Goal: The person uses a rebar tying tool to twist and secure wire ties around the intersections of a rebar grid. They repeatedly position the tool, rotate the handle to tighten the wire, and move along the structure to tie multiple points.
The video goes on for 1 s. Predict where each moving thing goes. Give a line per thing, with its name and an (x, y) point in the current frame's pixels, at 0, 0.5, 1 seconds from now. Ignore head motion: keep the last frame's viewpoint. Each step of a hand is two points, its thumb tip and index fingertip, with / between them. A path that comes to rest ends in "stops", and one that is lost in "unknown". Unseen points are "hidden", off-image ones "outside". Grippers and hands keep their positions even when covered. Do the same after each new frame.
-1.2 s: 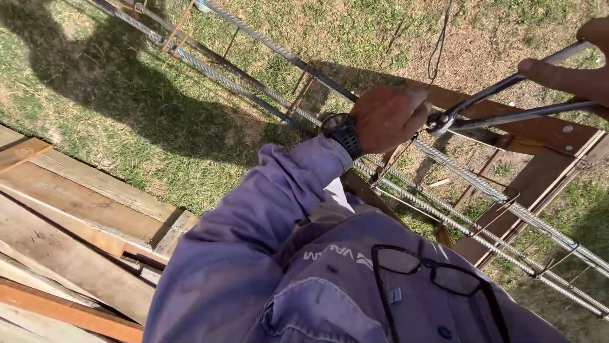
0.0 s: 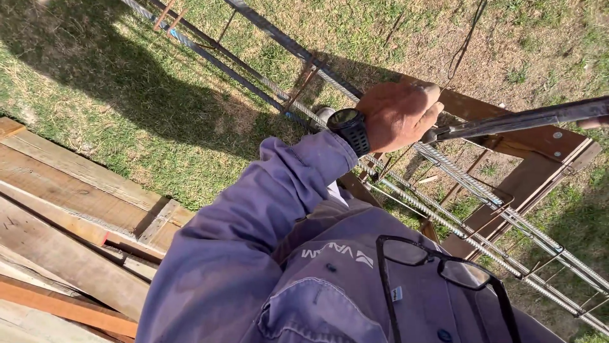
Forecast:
thin dark tie wire: (464, 46) (525, 82) (588, 119)
left hand: (434, 109)/(427, 113) (515, 152)/(483, 116) (532, 132)/(538, 124)

